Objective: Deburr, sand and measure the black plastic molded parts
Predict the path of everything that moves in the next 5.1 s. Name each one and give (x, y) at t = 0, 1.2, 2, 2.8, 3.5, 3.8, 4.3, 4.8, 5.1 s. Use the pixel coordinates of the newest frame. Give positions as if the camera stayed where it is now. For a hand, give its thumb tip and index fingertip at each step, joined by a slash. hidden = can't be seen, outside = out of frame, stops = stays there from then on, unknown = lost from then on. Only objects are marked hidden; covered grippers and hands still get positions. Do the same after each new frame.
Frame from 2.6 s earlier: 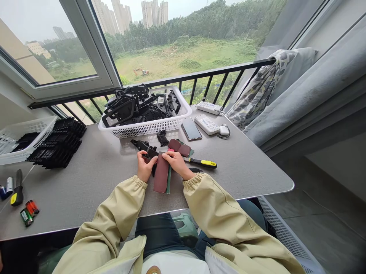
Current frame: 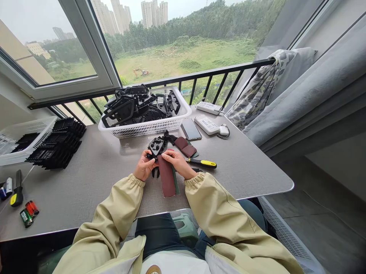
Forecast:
large folded maroon sandpaper: (168, 177) (165, 175) (163, 172) (157, 171) (160, 176) stops
left hand: (156, 159)/(150, 154) (154, 157)/(146, 153) (150, 153)/(142, 154) (153, 154)/(146, 155) (152, 155)/(146, 157) (156, 158)/(149, 159) (155, 158)/(149, 159) (151, 154)/(142, 155) (144, 152)/(138, 155)

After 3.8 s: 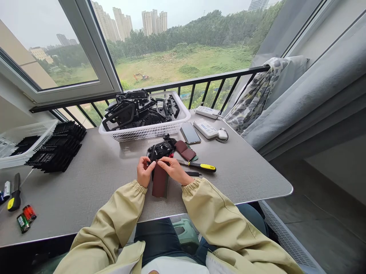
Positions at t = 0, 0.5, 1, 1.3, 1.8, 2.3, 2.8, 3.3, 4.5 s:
large folded maroon sandpaper: (160, 180) (161, 180) (161, 178) (161, 178) (162, 178) (160, 182) (159, 180) (158, 180) (162, 169)
left hand: (156, 162)/(149, 162) (155, 161)/(149, 162) (151, 157)/(142, 159) (144, 155)/(138, 158) (136, 152)/(134, 157) (155, 159)/(144, 155) (153, 161)/(146, 154) (155, 160)/(148, 155) (144, 154)/(139, 157)
right hand: (158, 161)/(158, 166) (158, 160)/(159, 166) (160, 159)/(160, 164) (160, 159)/(160, 164) (161, 160)/(161, 165) (158, 161)/(159, 167) (157, 162)/(156, 166) (158, 161)/(156, 165) (167, 152)/(165, 156)

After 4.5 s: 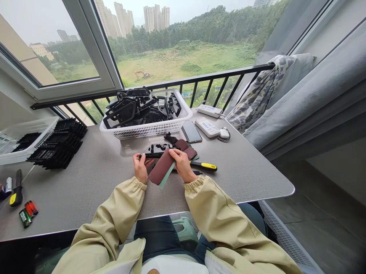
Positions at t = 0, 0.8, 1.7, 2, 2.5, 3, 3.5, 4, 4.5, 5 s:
black plastic molded part: (156, 151) (150, 151) (146, 154) (147, 154) (147, 155) (145, 154) (144, 155) (141, 157) stops
large folded maroon sandpaper: (162, 167) (163, 166) (159, 180) (158, 180) (159, 181) (161, 173) (162, 172) (161, 177) (162, 182) (163, 183)
left hand: (145, 152)/(140, 156) (147, 155)/(137, 152) (154, 157)/(157, 153) (157, 160)/(158, 155) (157, 161)/(155, 153) (155, 158)/(156, 155) (153, 159)/(155, 158) (157, 160)/(158, 153) (155, 159)/(160, 157) (159, 162)/(161, 159)
right hand: (168, 150)/(165, 155) (171, 149)/(169, 153) (159, 161)/(161, 164) (159, 160)/(160, 165) (159, 161)/(162, 166) (164, 155)/(165, 160) (166, 153)/(165, 158) (161, 158)/(161, 162) (158, 162)/(162, 167) (159, 162)/(165, 168)

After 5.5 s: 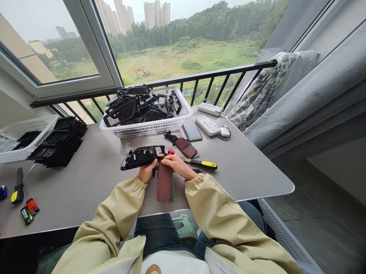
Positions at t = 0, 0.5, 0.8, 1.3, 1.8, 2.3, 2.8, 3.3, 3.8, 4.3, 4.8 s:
black plastic molded part: (142, 156) (139, 155) (140, 156) (138, 156) (138, 158) (138, 157) (141, 153) (148, 149) (145, 147) (145, 144) (147, 146)
large folded maroon sandpaper: (165, 182) (163, 175) (163, 174) (163, 178) (164, 179) (163, 179) (168, 177) (165, 170) (162, 177) stops
left hand: (157, 159)/(160, 156) (156, 157)/(156, 152) (157, 159)/(157, 153) (155, 155)/(158, 151) (155, 158)/(160, 153) (154, 157)/(160, 153) (157, 158)/(159, 156) (158, 159)/(155, 155) (155, 154)/(150, 152) stops
right hand: (159, 161)/(167, 166) (163, 155)/(167, 161) (163, 153)/(167, 160) (161, 157)/(164, 163) (161, 158)/(166, 164) (160, 158)/(165, 164) (164, 155)/(165, 161) (168, 150)/(171, 156) (161, 158)/(164, 163) stops

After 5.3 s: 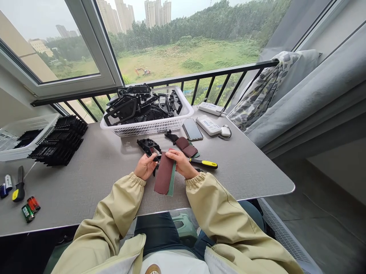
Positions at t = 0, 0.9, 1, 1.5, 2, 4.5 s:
right hand: (165, 153)/(168, 158) (162, 156)/(167, 162) (161, 158)/(166, 164) (163, 154)/(164, 158) (163, 154)/(163, 157) (181, 151)/(177, 143)

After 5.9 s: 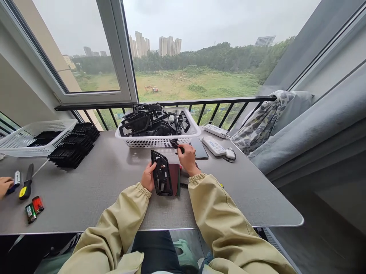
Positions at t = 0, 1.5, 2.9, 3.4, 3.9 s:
black plastic molded part: (162, 174) (161, 180) (164, 201) hidden hidden
small black cloth: (176, 145) (169, 162) (172, 193) (161, 216) (153, 189)
left hand: (157, 162)/(158, 160) (158, 167)/(161, 169) (158, 184)/(164, 181) unknown
right hand: (179, 149)/(176, 148) (167, 164)/(163, 162) (171, 187)/(164, 180) (156, 207)/(151, 209) (152, 181)/(148, 184)

